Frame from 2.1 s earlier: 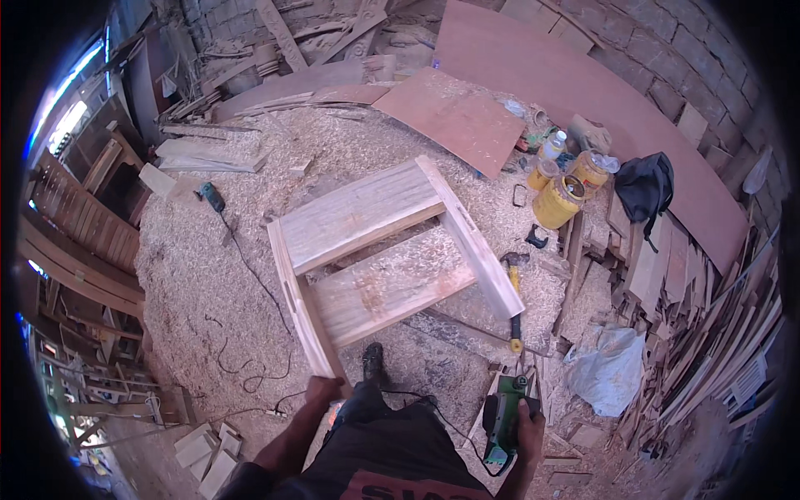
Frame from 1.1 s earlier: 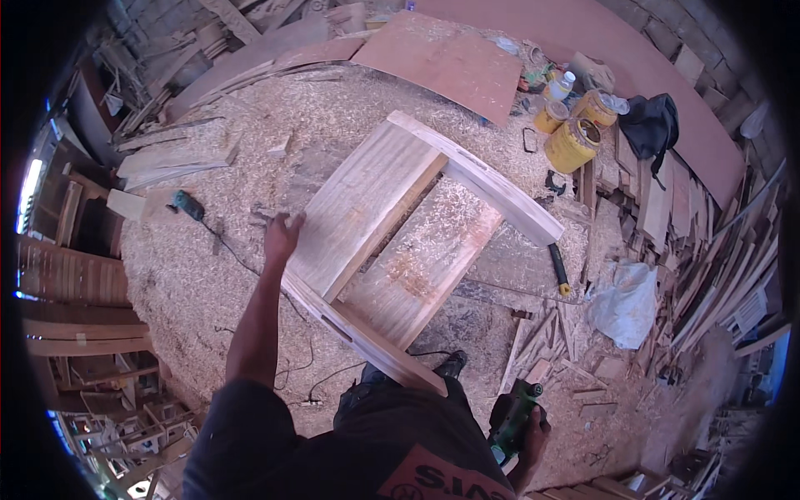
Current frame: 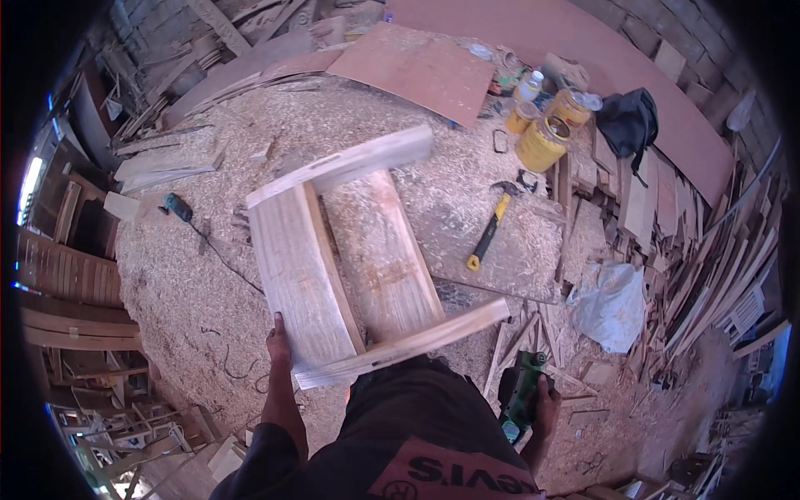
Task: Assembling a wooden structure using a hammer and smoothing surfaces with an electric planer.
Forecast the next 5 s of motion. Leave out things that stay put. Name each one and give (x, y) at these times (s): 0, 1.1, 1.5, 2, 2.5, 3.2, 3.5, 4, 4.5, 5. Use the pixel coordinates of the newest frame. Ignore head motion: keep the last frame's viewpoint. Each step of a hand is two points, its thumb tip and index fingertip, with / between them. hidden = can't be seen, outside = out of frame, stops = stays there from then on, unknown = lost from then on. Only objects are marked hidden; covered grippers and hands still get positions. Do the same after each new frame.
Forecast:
wooden frame with two boards: (348, 269) (322, 231) (318, 239) (335, 254) (332, 254) (354, 242) (351, 225) stops
green electric planer: (522, 394) (509, 271) (499, 262) (499, 262) (499, 262) (499, 262) (499, 262) (490, 267) (448, 301) (409, 293)
yellow and black hammer: (491, 225) (491, 225) (491, 225) (497, 221) (490, 170) (487, 151) (482, 139) stops
left hand: (279, 311)/(286, 325) (270, 296)/(275, 313) (271, 309)/(283, 326) (278, 324)/(289, 340) (280, 330)/(291, 346) (325, 341)/(337, 342) (340, 309)/(348, 313) (371, 315)/(358, 308) (328, 268)/(295, 269) (317, 252)/(290, 266)
right hand: (543, 375)/(532, 386) (525, 263)/(514, 274) (517, 216)/(530, 228) (507, 205)/(510, 215) (503, 146)/(506, 151) (480, 131)/(490, 122) (523, 238)/(545, 225) (505, 245)/(501, 252) (464, 305)/(468, 306) (413, 302)/(426, 301)

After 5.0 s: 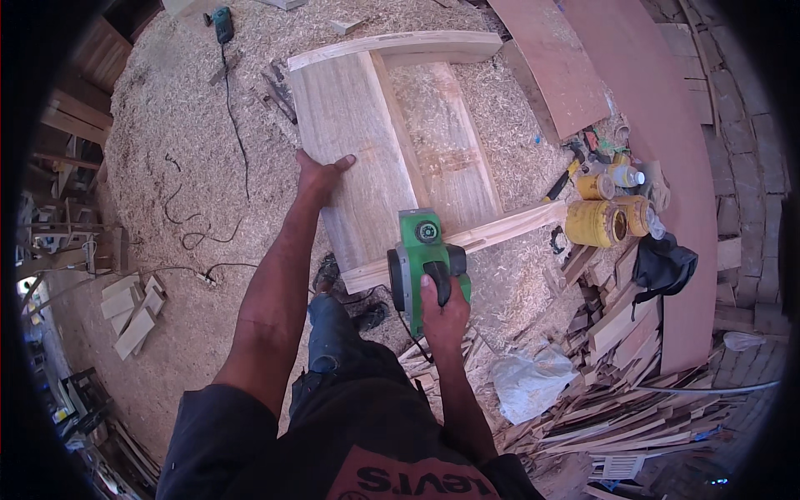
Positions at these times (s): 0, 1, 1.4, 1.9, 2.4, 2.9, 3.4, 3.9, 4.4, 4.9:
green electric planer: (428, 269) (404, 155) (380, 90) (391, 180) (403, 248) (373, 143) (366, 241) (346, 236) (326, 170) (368, 321)
left hand: (352, 156)/(310, 149) (356, 169)/(315, 158) (358, 181)/(313, 168) (334, 125)/(301, 115) (342, 122)/(312, 117) (325, 112)/(310, 115) (303, 100)/(329, 108) (273, 123)/(321, 129) (262, 87)/(276, 101) (349, 96)/(320, 52)
right hand: (425, 279)/(434, 284) (397, 141)/(408, 156) (376, 64)/(388, 82) (392, 180)/(409, 186) (395, 266)/(413, 269) (369, 124)/(384, 139) (358, 250)/(379, 246) (325, 257)/(352, 258) (281, 168)/(310, 177) (340, 357)/(368, 352)

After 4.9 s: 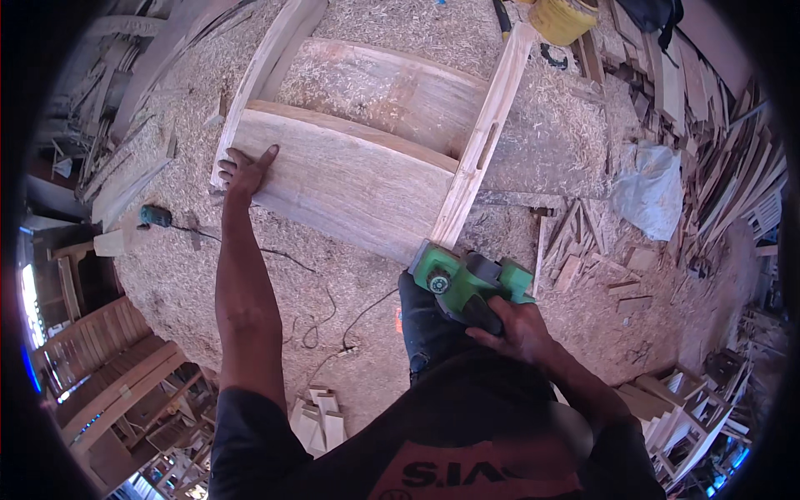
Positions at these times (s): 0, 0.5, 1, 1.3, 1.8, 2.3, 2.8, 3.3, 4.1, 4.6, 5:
green electric planer: (469, 285) (414, 260) (316, 216) (466, 260) (423, 236) (333, 195) (471, 237) (352, 178) (460, 206) (372, 164) (497, 201)
left hand: (279, 147)/(226, 149) (279, 150)/(228, 155) (260, 146)/(230, 154) (279, 156)/(228, 151) (282, 160)/(230, 155) (262, 146)/(229, 155) (276, 153)/(229, 154) (261, 146)/(231, 155) (272, 153)/(230, 156) unknown
right hand: (472, 334)/(491, 310) (404, 314)/(429, 291) (280, 259)/(309, 240) (459, 305)/(480, 276) (416, 284)/(438, 261) (300, 236)/(331, 216) (478, 282)/(495, 255) (320, 214)/(350, 196) (461, 247)/(480, 222) (347, 199)/(375, 178) (510, 236)/(525, 215)

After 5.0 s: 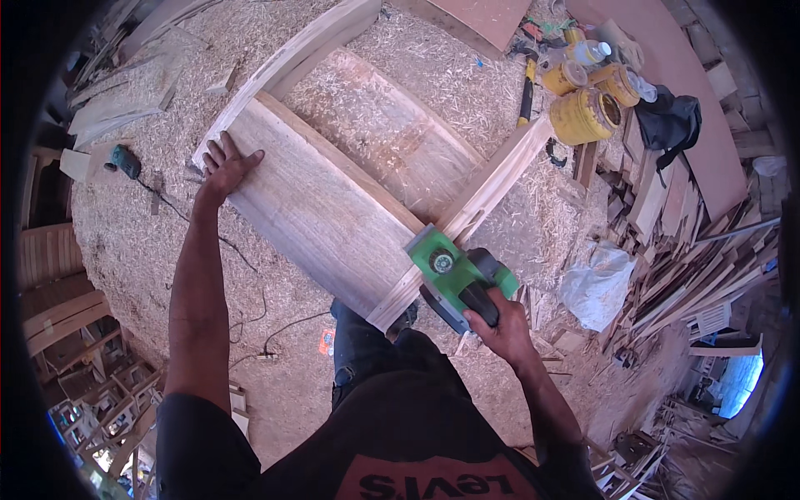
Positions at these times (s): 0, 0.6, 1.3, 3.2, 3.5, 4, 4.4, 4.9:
green electric planer: (460, 278) (366, 263) (466, 374) (389, 331) (394, 321) (442, 272) (411, 305) (414, 299)
right hand: (462, 313)/(480, 296) (343, 301)/(372, 282) (453, 378)/(464, 375) (396, 332)/(402, 331) (386, 333)/(390, 336) (457, 270)/(453, 277) (410, 319)/(424, 312) (411, 318)/(425, 307)

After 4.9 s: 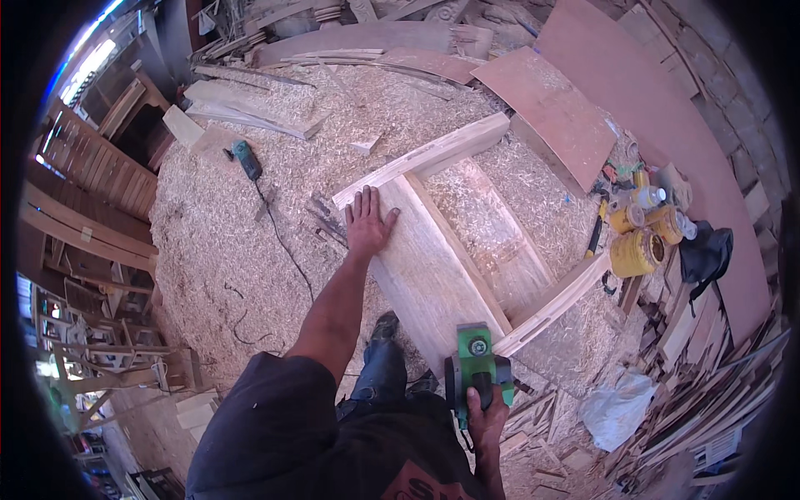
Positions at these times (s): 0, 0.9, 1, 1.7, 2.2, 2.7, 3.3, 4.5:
wooden frame with two boards: (460, 250) (460, 247) (460, 247) (466, 242) (464, 239) (465, 250) (466, 257) (592, 288)
green electric planer: (478, 375) (402, 282) (392, 266) (360, 206) (400, 242) (385, 207) (527, 467) (557, 380)
left hand: (398, 210)/(373, 187) (343, 193)/(357, 206) (333, 192)/(354, 206) (328, 198)/(357, 211) (331, 196)/(357, 211) (328, 212)/(350, 219) (394, 269)/(409, 273) (476, 258)/(468, 247)
right hand: (472, 389)/(483, 385) (393, 305)/(412, 304) (384, 289)/(402, 287) (346, 209)/(368, 212) (397, 258)/(413, 258) (377, 204)/(397, 208) (549, 454)/(543, 455) (572, 369)/(562, 376)

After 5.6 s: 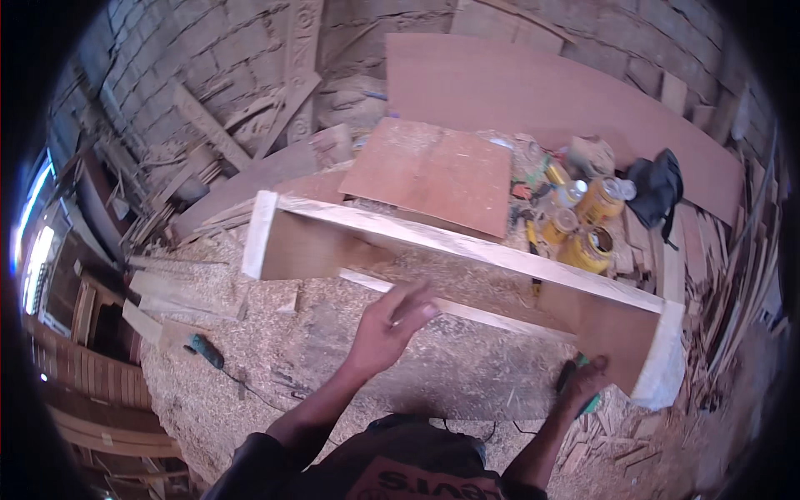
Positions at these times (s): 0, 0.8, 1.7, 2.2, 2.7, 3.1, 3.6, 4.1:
wooden frame with two boards: (456, 281) (456, 250) (427, 365) (428, 363) (425, 353) stops
left hand: (421, 305)/(417, 293) (291, 243)/(274, 229) (342, 300)/(325, 287) (344, 297)/(324, 284) (499, 399)/(502, 369) (509, 406)/(511, 377) (475, 378)/(453, 352) (348, 386)/(319, 382)
right hand: (583, 350)/(595, 352) (645, 326)/(657, 316) (539, 339)/(546, 336) (507, 460)/(511, 462) (509, 459)/(506, 457) (558, 437)/(551, 437) (605, 371)/(601, 368) (602, 366)/(601, 362)

